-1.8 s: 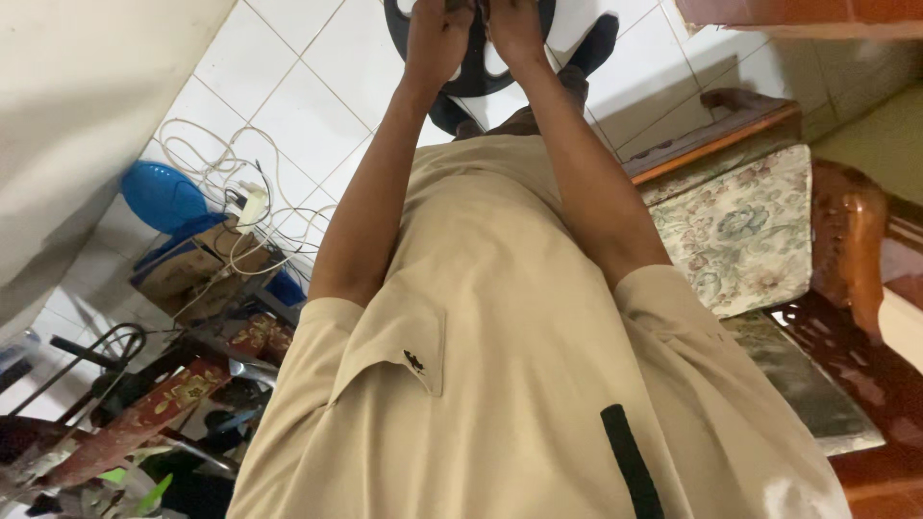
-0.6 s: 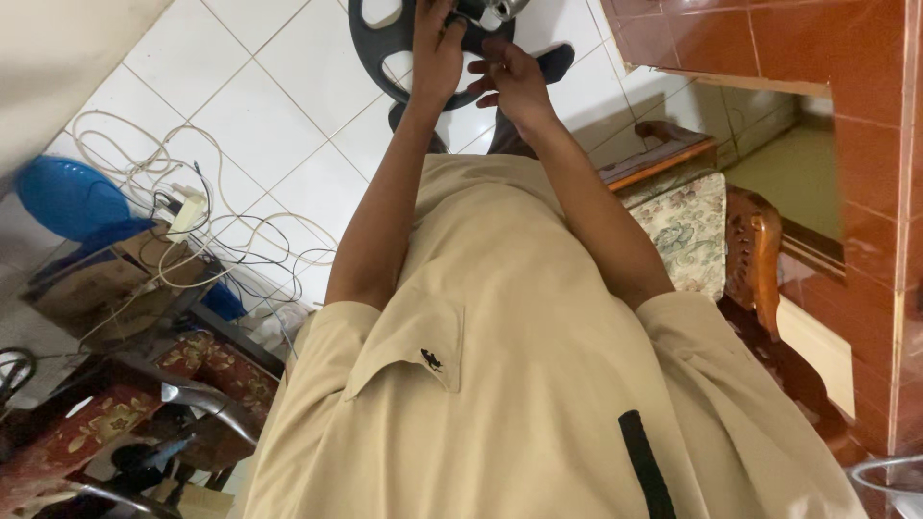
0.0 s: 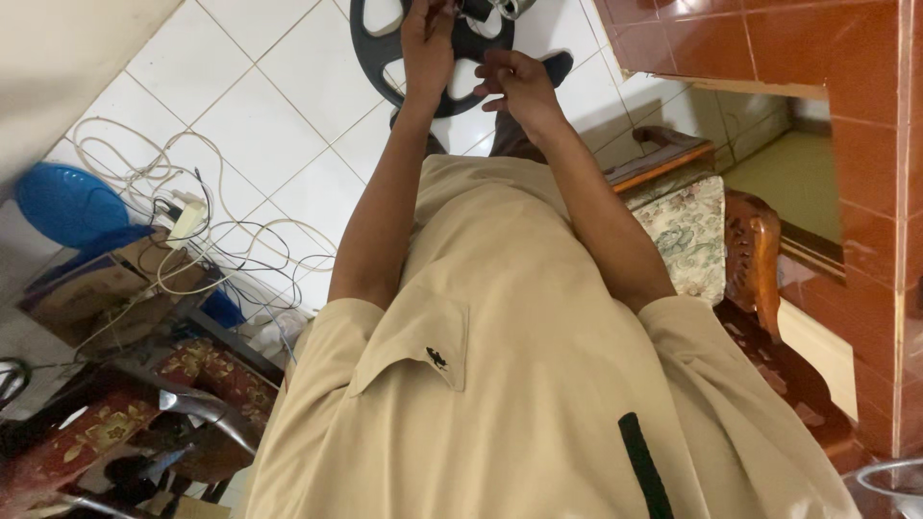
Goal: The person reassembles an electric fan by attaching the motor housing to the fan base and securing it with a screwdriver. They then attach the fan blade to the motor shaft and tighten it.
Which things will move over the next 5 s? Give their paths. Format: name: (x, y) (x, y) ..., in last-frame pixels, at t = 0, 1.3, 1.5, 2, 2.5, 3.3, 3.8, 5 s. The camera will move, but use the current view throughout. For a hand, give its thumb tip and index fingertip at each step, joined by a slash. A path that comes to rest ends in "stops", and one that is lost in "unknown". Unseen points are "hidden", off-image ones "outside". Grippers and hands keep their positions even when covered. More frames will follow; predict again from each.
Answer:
silver fan motor housing: (498, 7) outside outside outside outside outside stops
thin metal bolt: hidden (480, 62) (486, 59) hidden hidden (479, 27) stops
left hand: (446, 8)/outside (489, 79)/(473, 69) (475, 69)/(464, 55) (460, 6)/outside outside (452, 1)/outside outside (455, 4)/outside
right hand: (501, 68)/(487, 55) (502, 44)/(473, 48) (501, 38)/(471, 38) (516, 30)/(514, 27) (500, 21)/(499, 19) (495, 15)/(493, 14) (494, 12)/(492, 18) (500, 13)/(496, 11)

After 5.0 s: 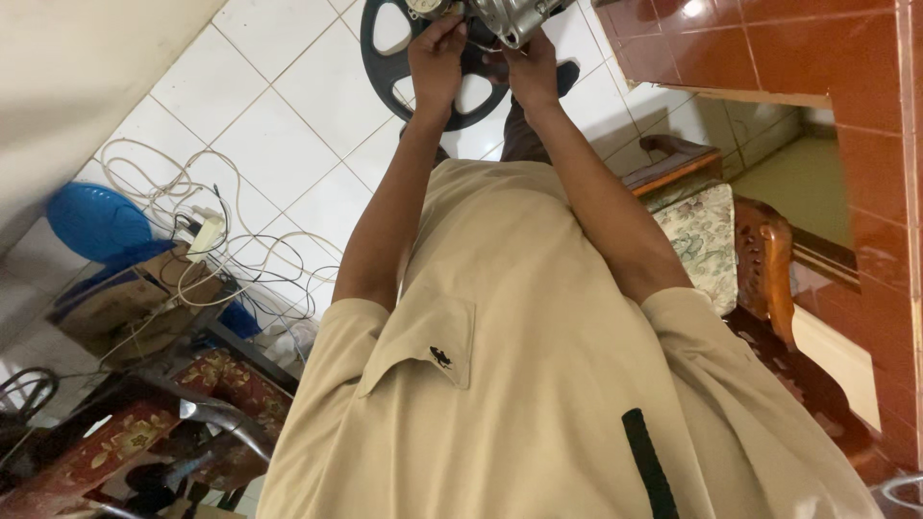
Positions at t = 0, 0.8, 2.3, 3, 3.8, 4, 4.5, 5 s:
silver fan motor housing: (513, 14) (509, 14) (510, 10) (513, 11) (502, 4) (506, 2) outside outside
left hand: (463, 27)/(466, 18) (491, 48)/(463, 10) (488, 43)/(462, 10) (491, 60)/(467, 16) (487, 61)/(462, 6) (487, 59)/(462, 7) (495, 59)/(467, 4) (494, 63)/(467, 8)

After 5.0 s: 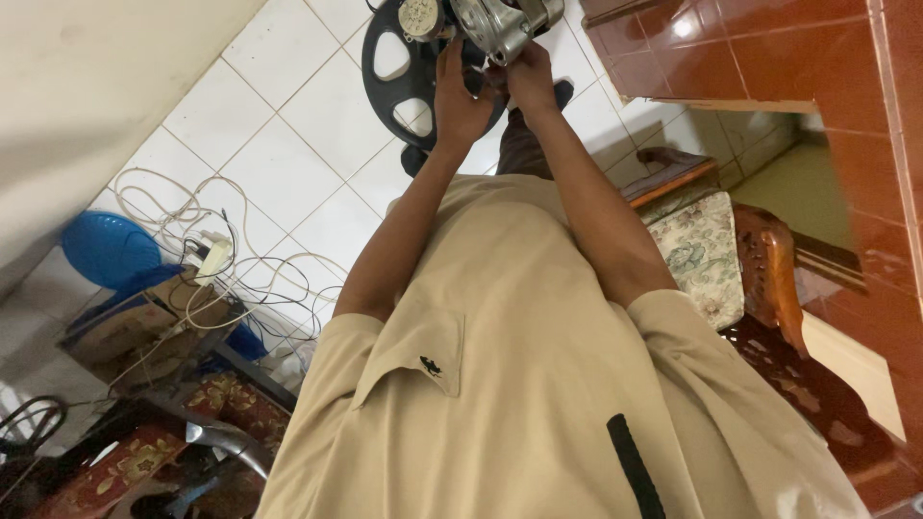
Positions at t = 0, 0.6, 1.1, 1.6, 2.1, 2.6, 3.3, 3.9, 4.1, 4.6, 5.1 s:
silver fan motor housing: (502, 22) (502, 30) (497, 29) (494, 31) (501, 22) (516, 5) outside outside outside outside (627, 43)
left hand: (486, 83)/(457, 34) (488, 85)/(460, 39) (487, 84)/(459, 37) (486, 86)/(459, 36) (485, 88)/(458, 35) (482, 84)/(460, 32) (485, 85)/(461, 33) (484, 80)/(458, 32) (485, 78)/(460, 28) (485, 77)/(462, 27) (475, 96)/(435, 43)
right hand: (499, 52)/(494, 51) (503, 55)/(495, 55) (501, 60)/(499, 53) (497, 62)/(495, 52) (494, 57)/(490, 61) (493, 55)/(491, 48) (494, 50)/(492, 47) (489, 43)/(483, 46) (494, 49)/(492, 37) (496, 50)/(495, 37) (503, 72)/(503, 81)

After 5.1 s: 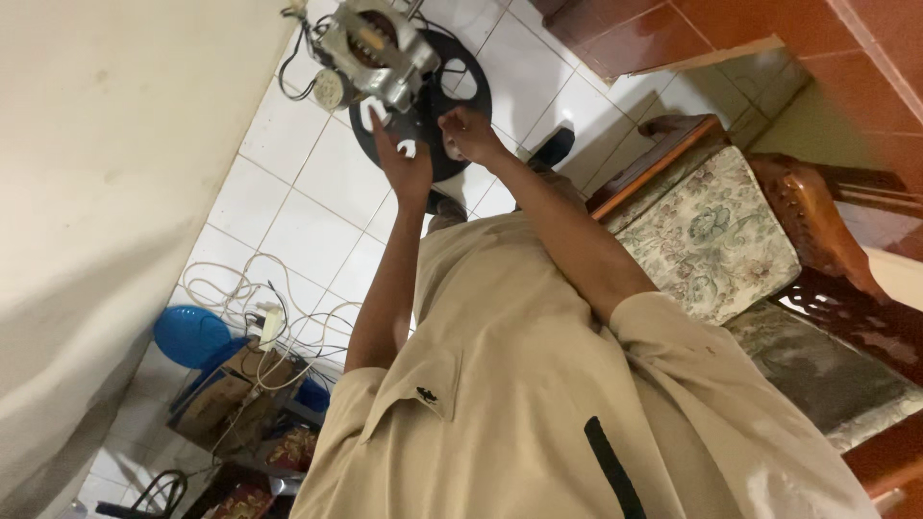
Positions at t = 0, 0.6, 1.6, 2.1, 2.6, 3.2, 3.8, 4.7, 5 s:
red and black screwdriver: outside outside outside outside (652, 26) (628, 48) (620, 50) (639, 30) (626, 32)
silver fan motor housing: (375, 52) (375, 52) (375, 52) (375, 52) (375, 52) outside outside outside outside
left hand: (419, 147)/(371, 113) (564, 101)/(551, 74) (670, 5)/outside (639, 16)/outside (560, 87)/(520, 92) (564, 62)/(524, 39) (554, 53)/(527, 38) (560, 49)/(530, 33) (562, 44)/(528, 33)
right hand: (441, 118)/(445, 126) (571, 61)/(566, 67) outside outside (661, 41)/(643, 18) (639, 58)/(621, 39) (631, 58)/(613, 44) (641, 48)/(638, 14) (633, 48)/(627, 22)

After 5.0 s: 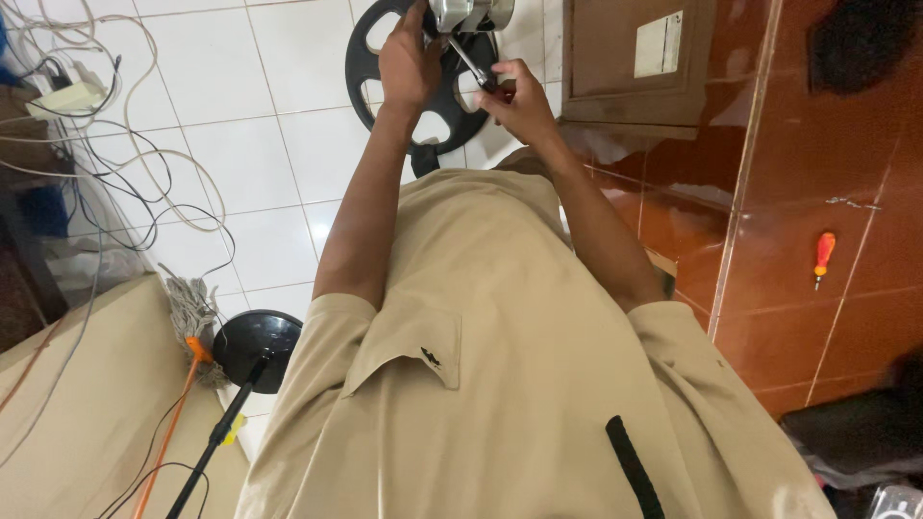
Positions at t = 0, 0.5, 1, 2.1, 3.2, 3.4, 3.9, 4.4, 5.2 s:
silver fan motor housing: (470, 13) (473, 2) (477, 9) (478, 7) outside outside outside outside outside
right hand: (482, 97)/(493, 77) (475, 100)/(480, 81) (487, 81)/(493, 87) (482, 90)/(505, 75) (482, 87)/(489, 85) (487, 83)/(483, 97) (480, 97)/(489, 84) (491, 86)/(490, 85) (479, 81)/(490, 61)

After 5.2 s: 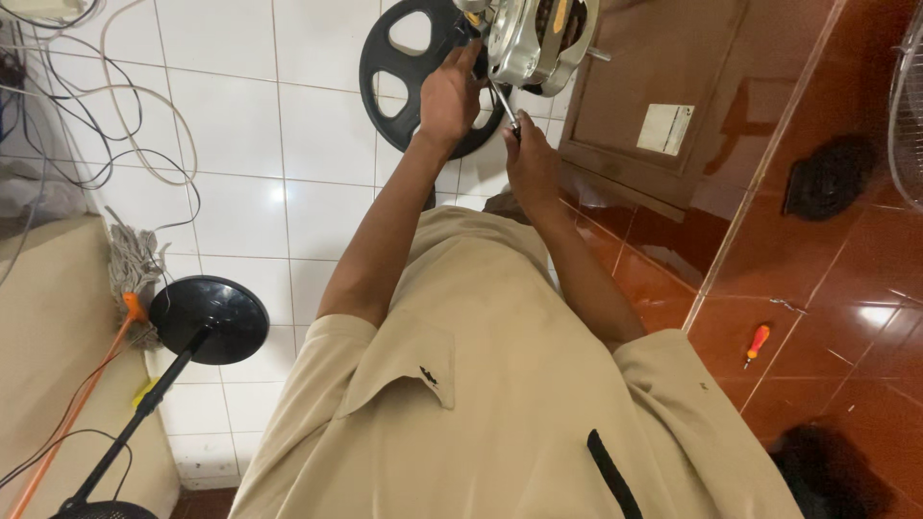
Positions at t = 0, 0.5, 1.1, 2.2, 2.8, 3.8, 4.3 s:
red and black screwdriver: (513, 124) (515, 139) (520, 131) (520, 131) (512, 144) (516, 141) (527, 130)
right hand: (506, 132)/(520, 116) (525, 127)/(508, 137) (513, 137)/(526, 120) (512, 140)/(521, 125) (515, 134)/(512, 146) (525, 129)/(507, 138) (518, 136)/(532, 119)

